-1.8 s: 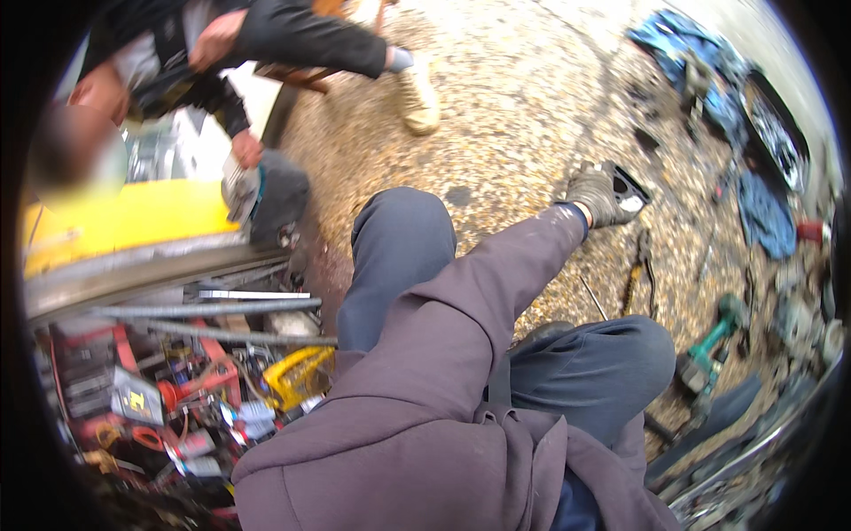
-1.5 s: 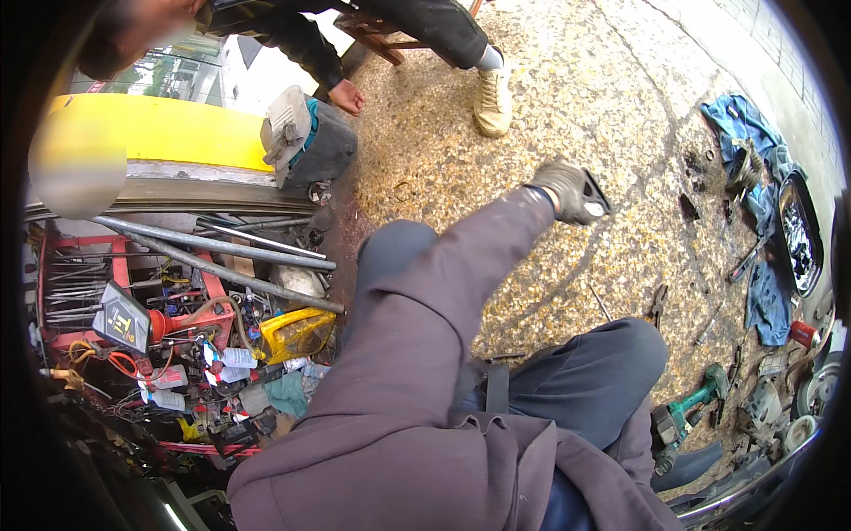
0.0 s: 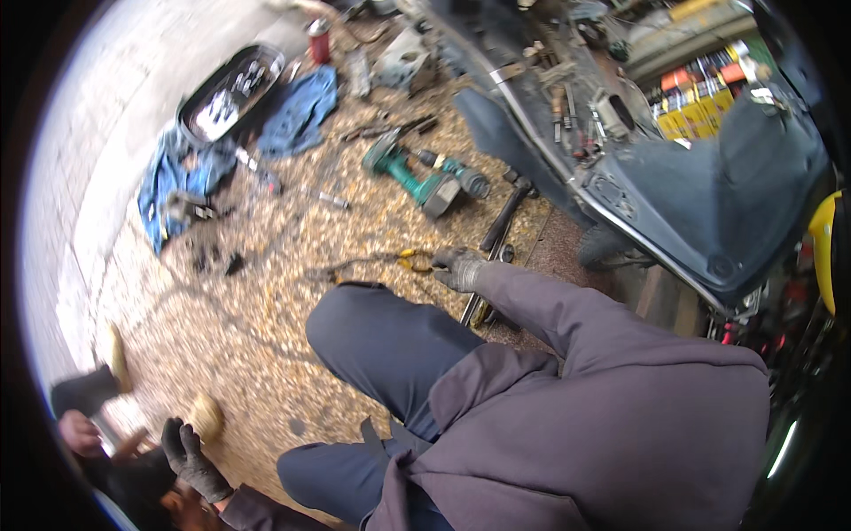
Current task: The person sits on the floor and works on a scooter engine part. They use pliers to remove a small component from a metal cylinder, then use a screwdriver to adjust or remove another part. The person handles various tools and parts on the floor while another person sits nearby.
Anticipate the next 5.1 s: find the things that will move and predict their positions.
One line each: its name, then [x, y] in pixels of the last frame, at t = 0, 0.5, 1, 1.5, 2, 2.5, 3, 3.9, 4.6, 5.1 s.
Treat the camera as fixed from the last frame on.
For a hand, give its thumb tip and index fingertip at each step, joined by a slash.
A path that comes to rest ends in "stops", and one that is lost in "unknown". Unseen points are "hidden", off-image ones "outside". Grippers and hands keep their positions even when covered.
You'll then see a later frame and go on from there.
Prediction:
left hand: [180, 428]/[170, 418] [141, 212]/[135, 183] [265, 162]/[261, 143] [284, 167]/[280, 150] [273, 166]/[272, 153] [275, 170]/[273, 157] [277, 185]/[276, 164] [286, 185]/[286, 163] [311, 194]/[286, 199] [324, 224]/[315, 198]
right hand: [440, 277]/[438, 263] [508, 86]/[516, 85] [499, 100]/[504, 105] [501, 100]/[507, 103] [502, 100]/[509, 103] [504, 96]/[510, 100] [505, 96]/[512, 96] [506, 97]/[512, 100] [509, 99]/[514, 106] [582, 102]/[579, 109]

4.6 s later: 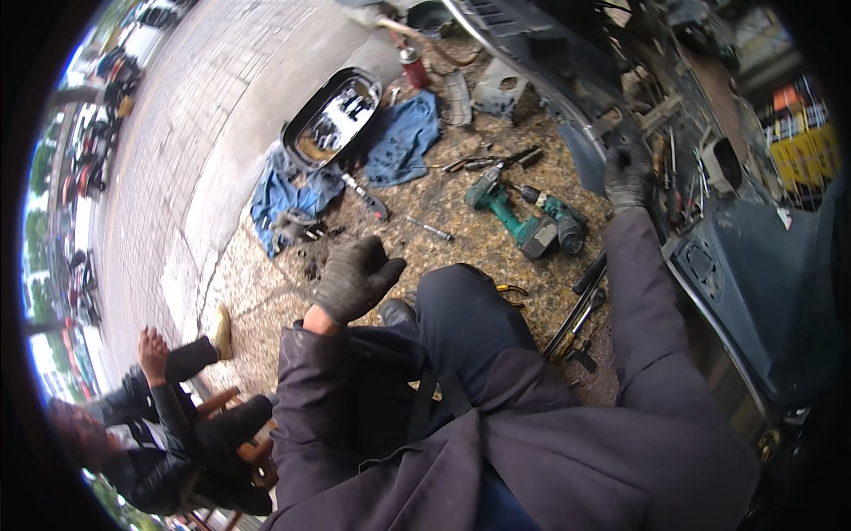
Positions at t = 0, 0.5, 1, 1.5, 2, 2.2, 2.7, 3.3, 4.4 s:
dirty cut-open plastic container: [719, 165] [719, 165] [719, 156] [722, 149] [721, 170] [700, 246] [656, 309] [631, 311] hidden
left hand: [400, 267]/[378, 267] [406, 304]/[399, 279] [393, 314]/[387, 287] [390, 315]/[385, 289] [413, 286]/[409, 260] [416, 280]/[412, 255] [414, 273]/[414, 248] [411, 286]/[413, 260] [520, 34]/[512, 18]
right hand: [609, 145]/[614, 151] [687, 147]/[684, 153] [726, 158]/[719, 160] [722, 166]/[714, 171] [726, 204]/[731, 194] [714, 270]/[721, 256] [671, 332]/[684, 309] [634, 323]/[638, 325] [638, 177]/[638, 175]

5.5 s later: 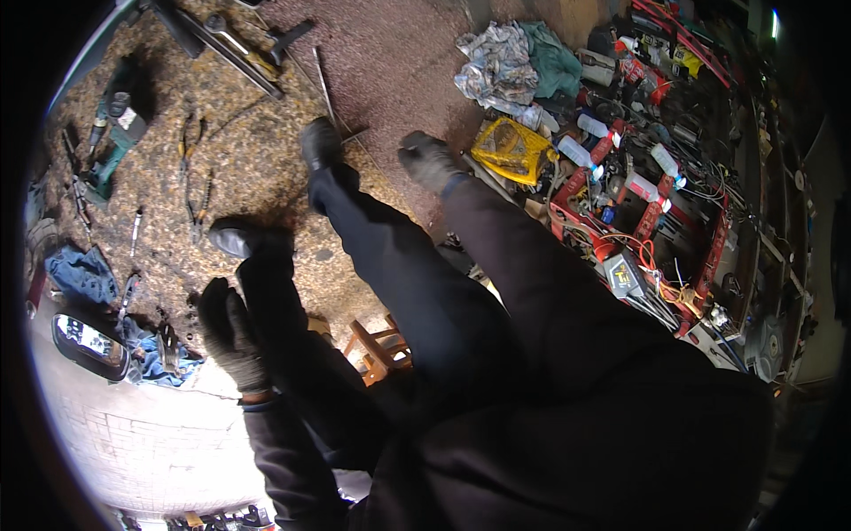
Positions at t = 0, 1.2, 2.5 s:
stained patterned rag: [496, 65] [553, 69] [620, 6]
green cloth: [551, 60] [551, 60] [592, 64]
left hand: [228, 298]/[221, 282] [544, 103]/[539, 88] [660, 22]/[661, 11]
right hand: [397, 154]/[404, 149] [575, 133]/[571, 130] [579, 64]/[578, 63]

